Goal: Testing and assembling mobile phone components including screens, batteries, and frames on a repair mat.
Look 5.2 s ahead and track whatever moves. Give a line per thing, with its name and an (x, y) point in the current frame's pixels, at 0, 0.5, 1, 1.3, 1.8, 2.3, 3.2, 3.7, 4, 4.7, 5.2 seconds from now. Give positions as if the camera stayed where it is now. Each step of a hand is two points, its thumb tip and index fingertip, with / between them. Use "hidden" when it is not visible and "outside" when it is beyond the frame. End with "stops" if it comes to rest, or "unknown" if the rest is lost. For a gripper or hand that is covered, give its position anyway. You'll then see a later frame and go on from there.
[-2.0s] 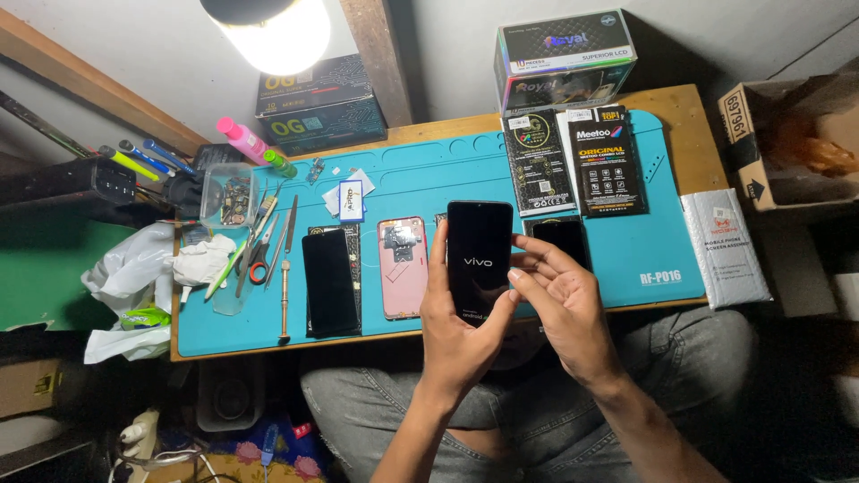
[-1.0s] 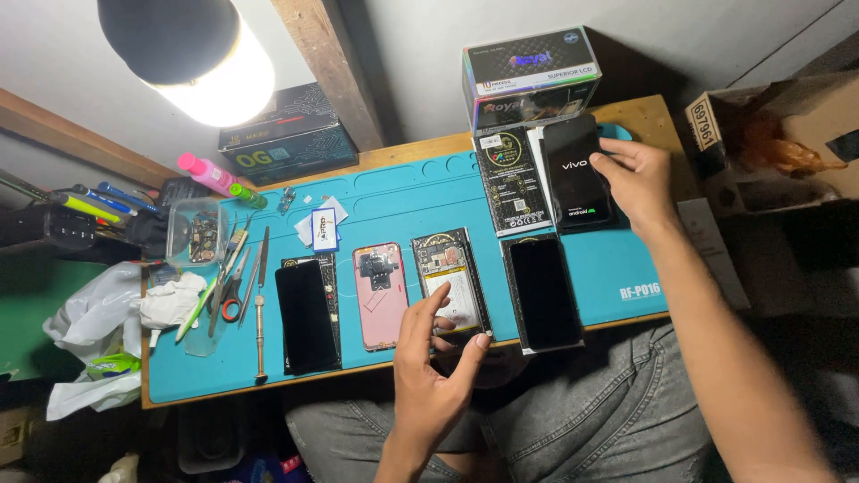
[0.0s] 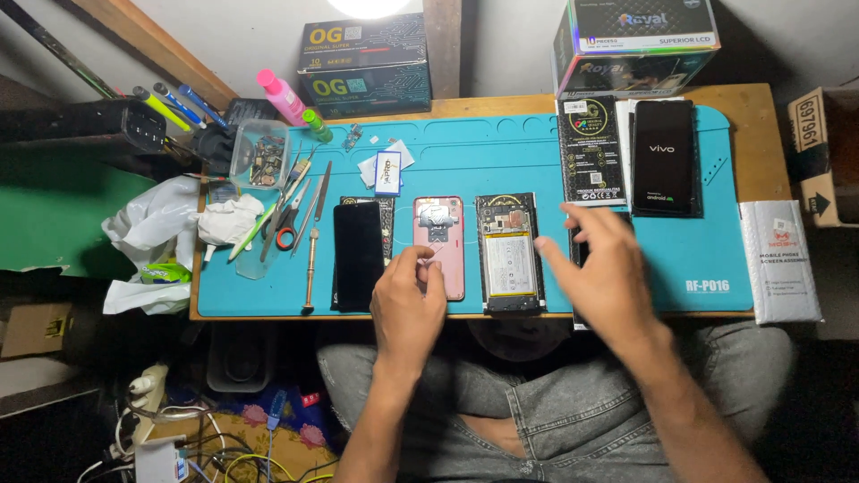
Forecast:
pink and red phone back cover: (439, 247) (439, 247) (439, 247) (439, 247) (451, 270) (486, 315) (490, 322) (492, 323) (493, 321) (463, 291) (429, 298)
small SIM card tray: (427, 262) (409, 253) (392, 245) (393, 252) stops
left hand: (437, 267)/(434, 259) (423, 263)/(416, 261) (410, 267)/(402, 269) (403, 268)/(403, 275) (418, 300)/(420, 311) (452, 298)/(457, 282) (463, 303)/(462, 297) (466, 304)/(467, 297) (464, 294)/(464, 284) (458, 303)/(468, 345) (430, 307)/(448, 336)
right hand: (544, 242)/(560, 208) (493, 284)/(528, 236) (483, 281)/(530, 237) (483, 284)/(527, 235) (472, 288)/(479, 254) (499, 301)/(485, 288) (499, 304)/(484, 272) (501, 306)/(486, 272) (503, 302)/(490, 267) (483, 298)/(490, 261) (496, 276)/(531, 238)

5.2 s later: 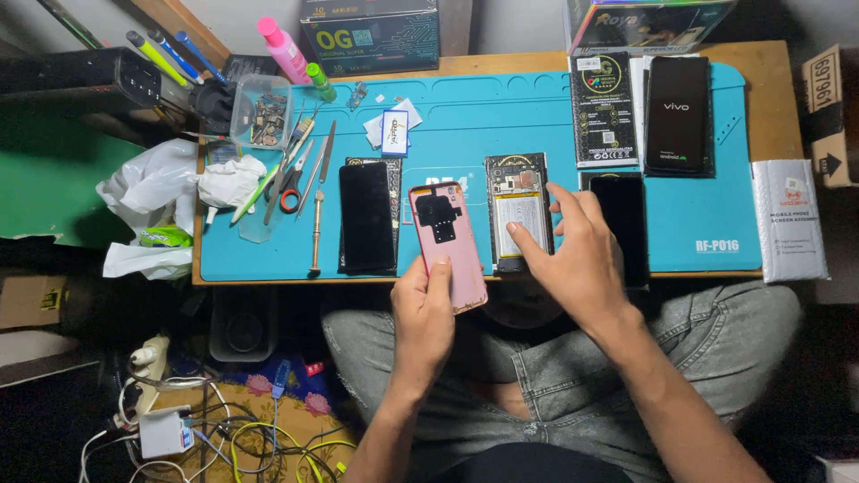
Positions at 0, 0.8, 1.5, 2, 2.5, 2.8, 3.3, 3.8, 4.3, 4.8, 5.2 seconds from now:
pink and red phone back cover: (447, 248) (434, 260) (438, 242) (489, 246) (471, 247) (455, 253) (465, 255) (475, 240) (468, 245) (467, 244) (461, 243)
phone body with battery and dark screen: (518, 219) (520, 213) (581, 235) (596, 197) (536, 203) (525, 205) stops
left hand: (452, 251)/(471, 281) (423, 260)/(444, 249) (402, 248)/(443, 225) (445, 259)/(500, 224) (427, 264)/(474, 232) (418, 264)/(458, 232) (421, 267)/(476, 237) (435, 257)/(476, 226) (428, 259)/(478, 231) (429, 262)/(476, 235) (421, 260)/(474, 239)
right hand: (514, 227)/(549, 189) (514, 225)/(536, 199) (598, 252)/(575, 191) (613, 211)/(605, 164) (548, 220)/(554, 172) (538, 219)/(545, 180) (542, 217)/(554, 178) (463, 297)/(457, 217) (530, 261)/(527, 247) (479, 305)/(496, 225) (483, 348)/(475, 324)

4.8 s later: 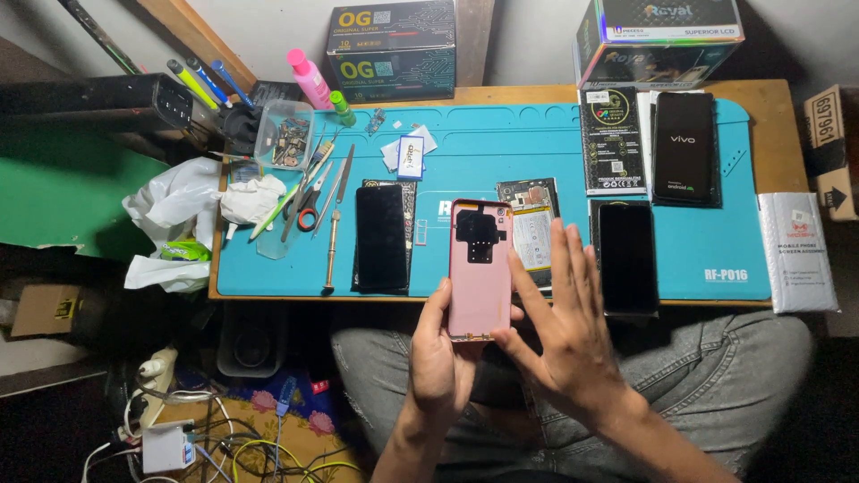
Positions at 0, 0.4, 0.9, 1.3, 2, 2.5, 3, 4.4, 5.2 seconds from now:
pink and red phone back cover: (481, 270) (475, 269) (482, 270) (476, 271) (487, 272) (472, 259) (462, 259) (471, 264) (501, 264)
phone body with battery and dark screen: (533, 237) (533, 237) (533, 237) (533, 237) (533, 237) (533, 237) (532, 235) (574, 259) (545, 271)
left hand: (444, 286)/(489, 261) (436, 284)/(488, 265) (448, 288)/(486, 262) (435, 284)/(486, 256) (452, 294)/(487, 264) (431, 274)/(480, 248) (418, 270)/(472, 257) (431, 273)/(483, 257) (488, 280)/(498, 239)
right hand: (492, 329)/(509, 252) (495, 371)/(488, 347) (477, 344)/(495, 273) (474, 366)/(469, 299) (493, 311)/(507, 276) (495, 354)/(502, 346) (525, 249)/(555, 221) (588, 257)/(571, 232) (553, 282)/(557, 236)

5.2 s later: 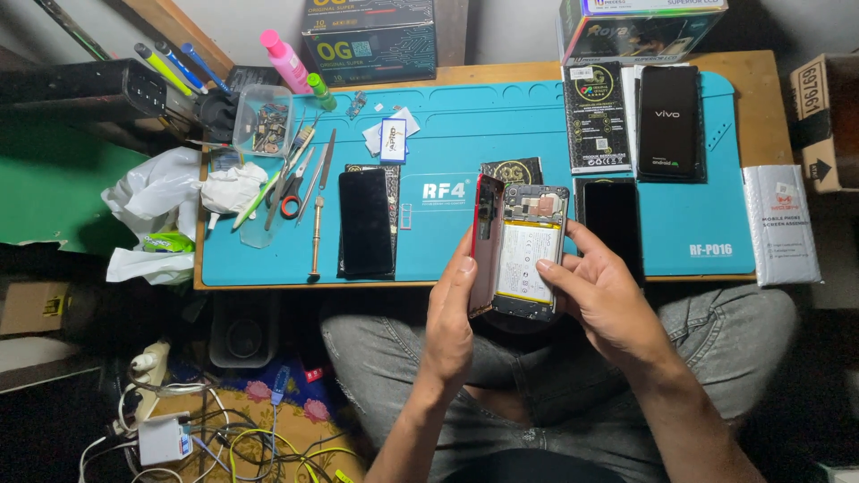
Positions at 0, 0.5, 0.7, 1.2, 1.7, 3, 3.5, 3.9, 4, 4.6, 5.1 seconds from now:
pink and red phone back cover: (485, 247) (492, 237) (500, 241) (519, 251) (534, 254) (542, 270) (577, 233) (554, 226) (544, 225) (553, 243) (545, 252)
phone body with battery and dark screen: (529, 252) (526, 252) (530, 254) (542, 252) (536, 255) (541, 271) (576, 233) (553, 230) (541, 242) (551, 262) (542, 266)
left hand: (471, 263)/(481, 222) (489, 264)/(491, 218) (502, 268)/(497, 222) (539, 280)/(512, 226) (557, 292)/(536, 230) (532, 213)/(529, 206) (535, 283)/(545, 291) (526, 264)/(538, 238) (512, 254)/(517, 231) (488, 249)/(495, 230) (523, 261)/(521, 253)
right hand: (538, 263)/(541, 217) (533, 264)/(539, 218) (534, 263)/(540, 217) (540, 258)/(540, 224) (544, 243)/(546, 218) (552, 254)/(542, 231) (593, 209)/(592, 189) (589, 211)/(587, 175) (577, 221)/(600, 166) (557, 259)/(563, 236) (550, 267)/(551, 250)

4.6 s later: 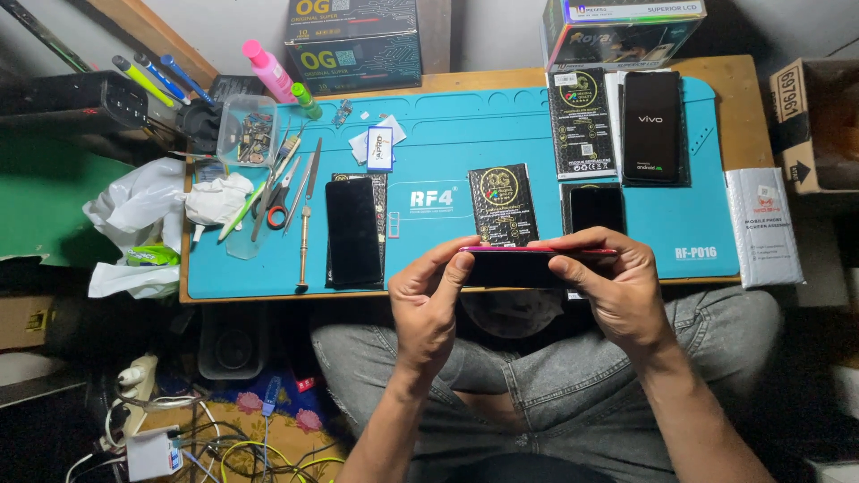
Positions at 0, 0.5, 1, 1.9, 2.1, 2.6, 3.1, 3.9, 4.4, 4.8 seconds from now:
pink and red phone back cover: (537, 250) (529, 258) (538, 245) (501, 231) (512, 239) (521, 252) (521, 249) (518, 238) (510, 239) (520, 239)
phone body with battery and dark screen: (534, 268) (525, 273) (535, 265) (509, 262) (507, 259) (518, 270) (520, 268) (529, 258) (526, 272) (516, 263)
left hand: (473, 256)/(480, 238) (507, 268)/(505, 261) (487, 262)/(480, 245) (490, 250)/(488, 232) (462, 244)/(447, 209) (504, 271)/(499, 253) (493, 265)/(481, 230) (499, 274)/(486, 245) (530, 265)/(496, 204) (482, 250)/(460, 226)
right hand: (541, 265)/(547, 242) (535, 273)/(536, 256) (551, 266)/(559, 236) (513, 282)/(526, 237) (530, 264)/(544, 231) (533, 271)/(543, 248) (539, 266)/(549, 246) (540, 258)/(556, 224) (531, 257)/(547, 232) (535, 272)/(551, 240)

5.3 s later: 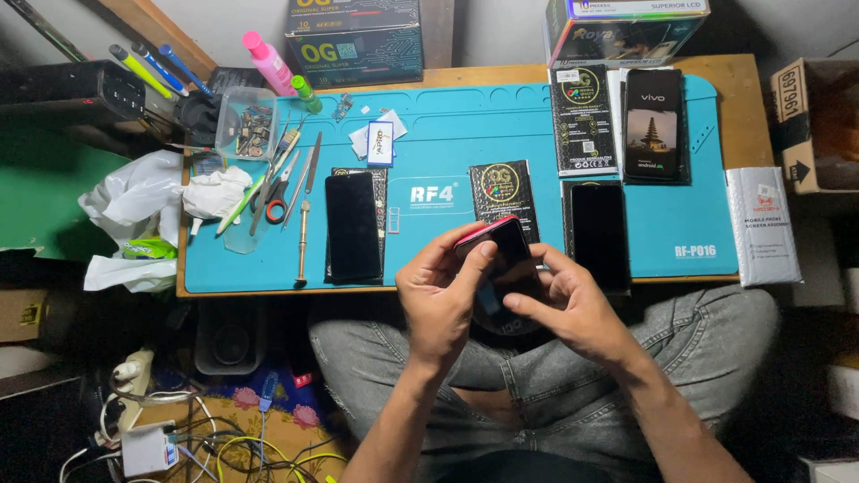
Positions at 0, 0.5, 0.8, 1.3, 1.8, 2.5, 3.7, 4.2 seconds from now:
pink and red phone back cover: (489, 233) (518, 275) (528, 258) (526, 255) (528, 256) (495, 282) (504, 219) (501, 192)
phone body with battery and dark screen: (503, 275) (524, 271) (531, 258) (527, 255) (528, 256) (495, 282) (504, 219) (501, 192)
left hand: (498, 247)/(485, 221) (510, 263)/(490, 197) (517, 264)/(497, 206) (511, 246)/(504, 228) (516, 297)/(530, 286) (474, 428)/(457, 376) (468, 254)/(455, 225) (473, 214)/(478, 179)
right hand: (505, 301)/(501, 257) (532, 271)/(511, 252) (543, 256)/(517, 247) (524, 262)/(527, 221) (537, 254)/(531, 226) (548, 271)/(497, 256) (547, 208)/(503, 202) (540, 180)/(502, 170)

